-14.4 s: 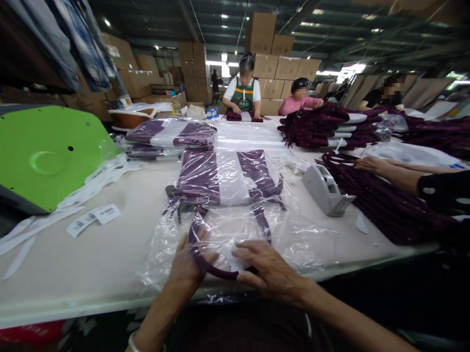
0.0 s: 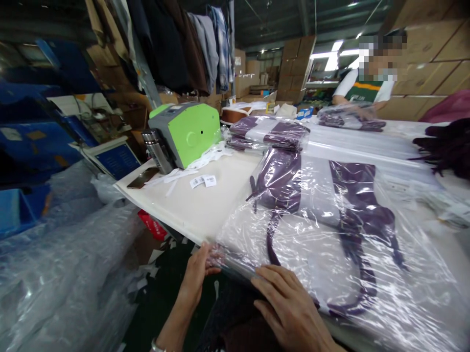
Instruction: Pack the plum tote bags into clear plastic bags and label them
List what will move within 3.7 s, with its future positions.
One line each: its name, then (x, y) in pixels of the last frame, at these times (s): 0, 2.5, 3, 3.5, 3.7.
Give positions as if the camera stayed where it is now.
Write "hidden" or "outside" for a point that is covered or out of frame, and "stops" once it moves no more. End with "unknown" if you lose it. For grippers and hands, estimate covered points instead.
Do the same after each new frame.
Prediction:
plum tote bag: (319, 196) hidden (402, 182) (336, 196) (318, 190)
clear plastic bag: (312, 230) hidden (464, 194) (331, 228) (313, 226)

